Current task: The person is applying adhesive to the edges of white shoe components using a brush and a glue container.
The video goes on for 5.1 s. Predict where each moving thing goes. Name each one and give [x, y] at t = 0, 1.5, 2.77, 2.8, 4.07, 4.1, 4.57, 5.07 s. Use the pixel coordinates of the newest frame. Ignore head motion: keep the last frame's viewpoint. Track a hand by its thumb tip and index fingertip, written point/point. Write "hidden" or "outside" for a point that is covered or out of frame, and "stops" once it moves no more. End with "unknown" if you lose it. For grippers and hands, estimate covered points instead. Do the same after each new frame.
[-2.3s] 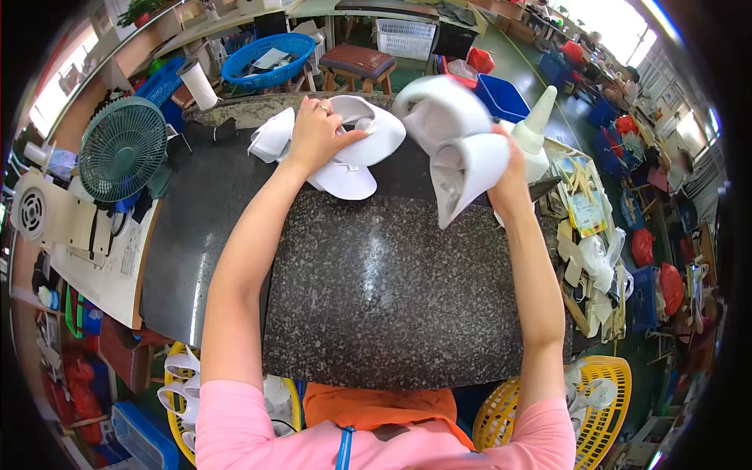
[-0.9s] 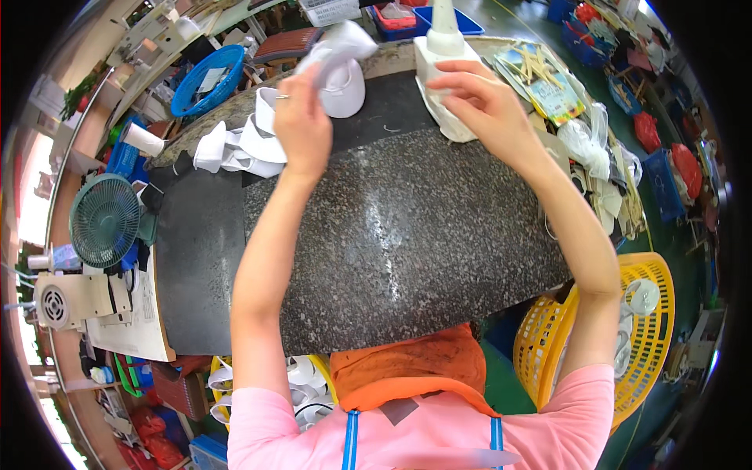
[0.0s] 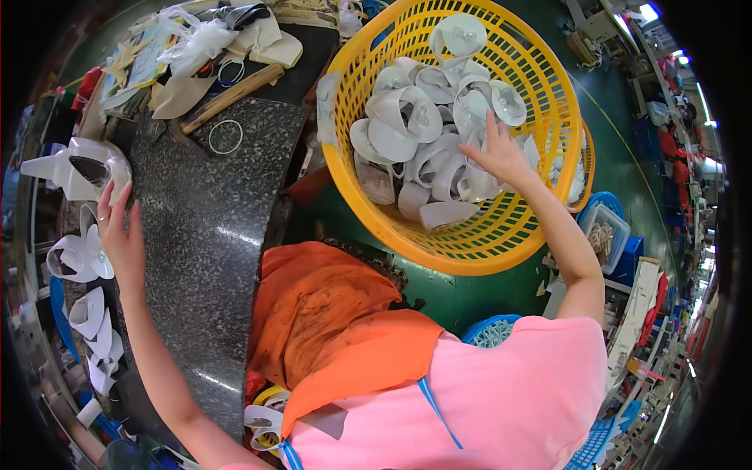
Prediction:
bunch of white shoe uppers: [476, 129] [541, 106] [94, 377] [92, 376] [120, 428] [120, 428] [120, 428] [115, 398]
white shoe upper: [100, 376] [100, 376] [179, 444] [176, 445] [154, 445] stops
white shoe upper: hidden hidden hidden hidden [134, 416] [131, 410] [104, 393] [87, 319]
left hand: [127, 206]/[122, 186] [180, 282]/[178, 265] [194, 468]/[182, 458] [194, 468]/[182, 458] [166, 431]/[159, 426] [167, 431]/[161, 427] [156, 416]/[138, 430] [110, 420]/[103, 424]
right hand: [462, 150]/[492, 109] [572, 94]/[562, 75] [67, 377]/[63, 375] [66, 375]/[62, 374] [146, 421]/[139, 407] [140, 414]/[136, 400] [85, 374]/[88, 372] [52, 290]/[56, 308]

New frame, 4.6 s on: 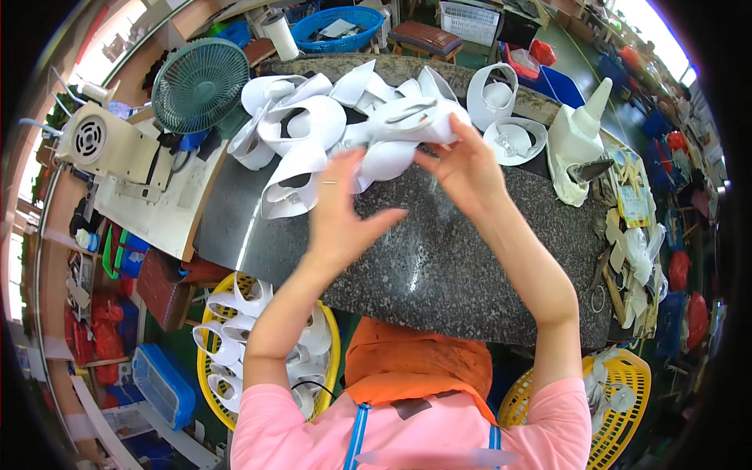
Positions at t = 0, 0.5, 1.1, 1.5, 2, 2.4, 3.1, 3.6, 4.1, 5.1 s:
dark glue brush: [591, 170] [591, 170] [591, 170] [591, 170] [591, 170] [591, 170] [591, 186] [502, 190] [504, 207] [508, 219]
bunch of white shoe uppers: [335, 108] [353, 111] [338, 108] stops
white shoe upper: [411, 121] [529, 166] [458, 208] [485, 198] [482, 211] [492, 233] [517, 191] [496, 194] stops
left hand: [362, 192]/[339, 153] [341, 96]/[323, 74] [430, 220]/[424, 193] [483, 254]/[476, 231] [455, 263]/[471, 246] [467, 267]/[488, 260] [488, 205]/[500, 200] [463, 218]/[473, 211] [461, 221]/[469, 214] [461, 216]/[467, 214]
right hand: [461, 114]/[442, 109] [573, 141]/[548, 125] [492, 218]/[498, 182] [510, 212]/[503, 205] [503, 224]/[490, 217] [518, 233]/[502, 242] [593, 195]/[595, 182] [506, 204]/[500, 187] [522, 214]/[509, 199] [527, 229]/[512, 212]

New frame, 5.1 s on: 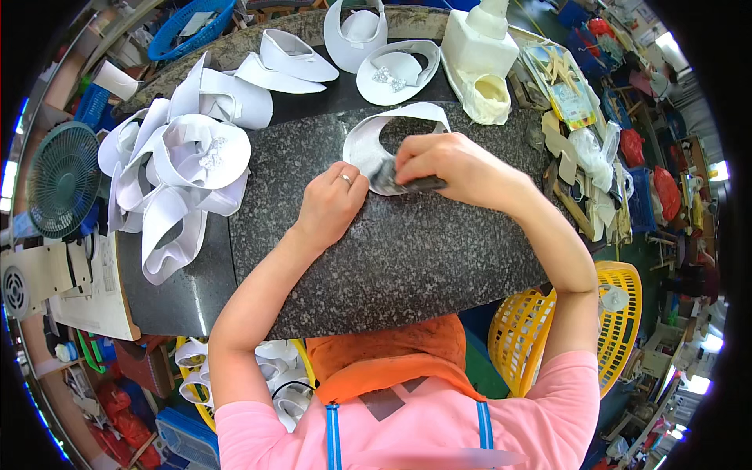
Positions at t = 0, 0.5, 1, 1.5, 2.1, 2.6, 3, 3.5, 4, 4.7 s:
dark glue brush: [407, 181] [499, 126] [412, 201] [394, 155] [504, 88] [358, 140] [411, 216] [411, 212] [458, 193] [493, 170]
white shoe upper with bow: [172, 235] [172, 235] [172, 235] [172, 235] [172, 235] [172, 235] [172, 235] [172, 235] [172, 235] [184, 285]
white shoe upper: [392, 143] [362, 155] [364, 176] [368, 132] [328, 155] [319, 201] [217, 320] [264, 377] [268, 383] [268, 383]
left hand: [355, 188]/[359, 184] [314, 167]/[312, 160] [326, 169]/[325, 150] [345, 80]/[349, 75] [272, 134]/[281, 111] [269, 203]/[268, 185] [195, 319]/[188, 292] [252, 397]/[247, 391] [237, 346]/[236, 349] [163, 295]/[125, 269]
right hand: [439, 181]/[411, 169] [500, 122]/[491, 115] [428, 200]/[410, 185] [405, 163]/[392, 146] [500, 92]/[496, 77] [362, 141]/[355, 121] [413, 207]/[402, 185] [425, 204]/[413, 180] [464, 192]/[455, 173] [505, 162]/[496, 143]

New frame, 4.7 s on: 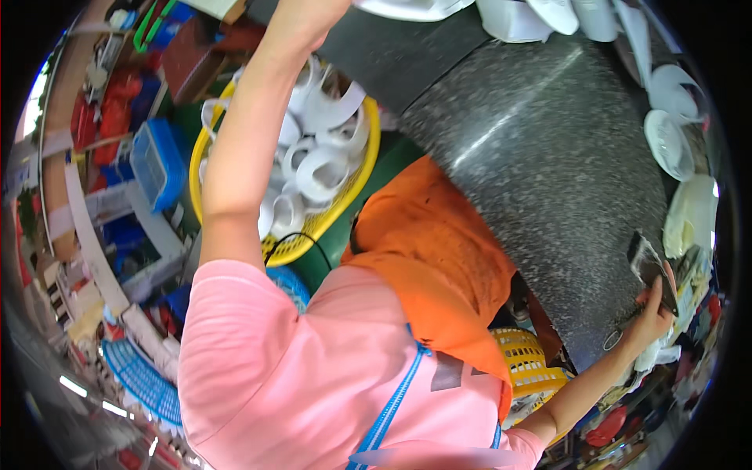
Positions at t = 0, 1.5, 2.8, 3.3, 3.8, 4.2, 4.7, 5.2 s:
dark glue brush: [652, 271] hidden [695, 299] [688, 246] [684, 272] [634, 171] [645, 194] [634, 217]
white shoe upper with bow: [405, 7] outside outside stops
white shoe upper with bow: [512, 21] [429, 12] [638, 158] [624, 179] [613, 174] [608, 165] stops
left hand: outside [401, 1]/outside [625, 124]/[673, 117] [628, 146]/[667, 148] [592, 149]/[607, 154] [588, 153]/[603, 155] [584, 154]/[594, 152] [585, 161]/[599, 157]
right hand: [657, 278]/[664, 263] [529, 44]/[517, 4] [704, 289]/[709, 283] [686, 246]/[693, 240] [692, 272]/[695, 261] [635, 184]/[643, 168] [638, 212]/[643, 185] [640, 235]/[641, 212]

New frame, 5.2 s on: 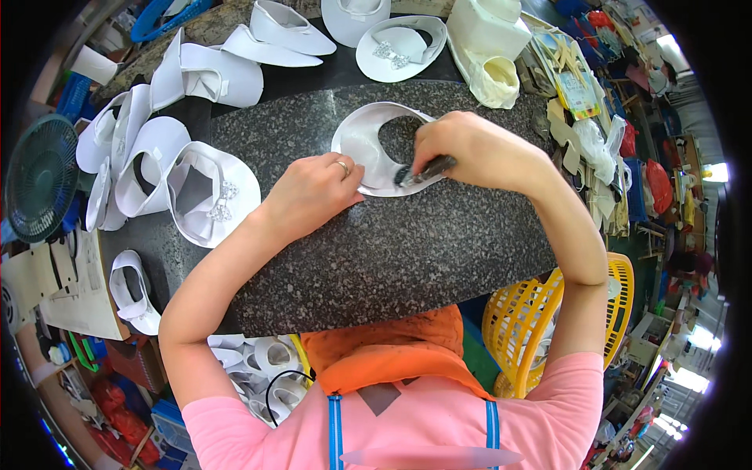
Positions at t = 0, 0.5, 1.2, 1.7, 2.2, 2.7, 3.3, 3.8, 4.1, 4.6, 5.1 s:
dark glue brush: [425, 170] [401, 119] [402, 168] [386, 157] [511, 81] [368, 89] [490, 171] [451, 172] [449, 184] [476, 134] [513, 69]
white shoe upper with bow: [385, 149] [381, 141] [348, 148] [343, 126] [325, 96] [338, 149] [197, 338] [234, 374] [258, 370] hidden hidden
white shoe upper with bow: [213, 194] [213, 194] [213, 194] [213, 194] [213, 194] [213, 194] [213, 194] [213, 194] [213, 194] [221, 184] [336, 137]
left hand: [352, 191]/[354, 177] [347, 172]/[359, 161] [321, 118]/[327, 90] [362, 62]/[364, 65] [284, 64]/[290, 45] [309, 176]/[301, 147] [165, 383]/[149, 357] [244, 402]/[237, 397] [281, 390]/[270, 395] [208, 199]/[206, 198] [322, 168]/[324, 157]
right hand: [448, 169]/[424, 158] [419, 127]/[408, 87] [418, 176]/[406, 159] [392, 155]/[383, 139] [518, 90]/[514, 65] [373, 89]/[371, 72] [492, 171]/[500, 147] [454, 173]/[454, 147] [456, 186]/[451, 164] [484, 138]/[482, 104] [519, 72]/[518, 59]

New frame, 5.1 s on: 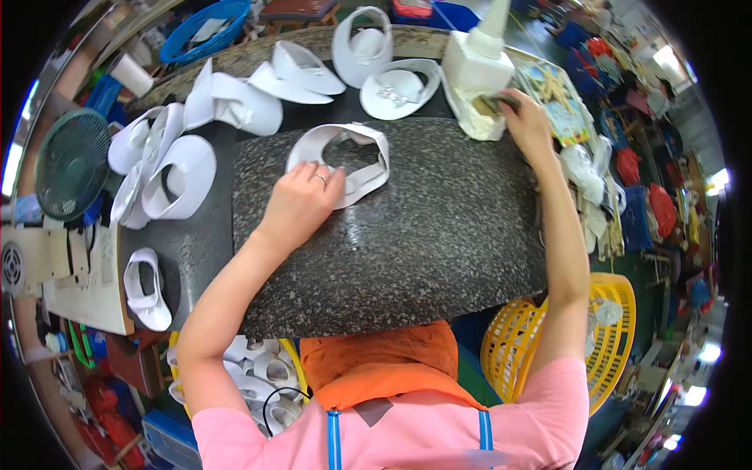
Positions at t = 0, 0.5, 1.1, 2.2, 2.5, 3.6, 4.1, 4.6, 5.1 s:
dark glue brush: [498, 102] [385, 143] [323, 167] [331, 161] [336, 115] [405, 165] [483, 122] [521, 138] [371, 218]
white shoe upper with bow: [340, 164] [333, 166] [327, 170] [325, 168] [328, 163] [380, 145] [358, 147] [353, 176] [345, 203]
left hand: [328, 191]/[330, 181] [322, 208]/[326, 194] [316, 219]/[317, 206] [318, 215]/[317, 207] [314, 204]/[320, 191] [377, 96]/[379, 91] [352, 100]/[357, 97] [349, 226]/[363, 212] [352, 259]/[361, 249]
right hand: [503, 104]/[503, 93] [391, 147]/[384, 135] [345, 172]/[318, 164] [343, 166]/[340, 160] [341, 121]/[334, 97] [416, 183]/[406, 166] [485, 126]/[482, 107] [527, 134]/[524, 121] [396, 227]/[382, 223]

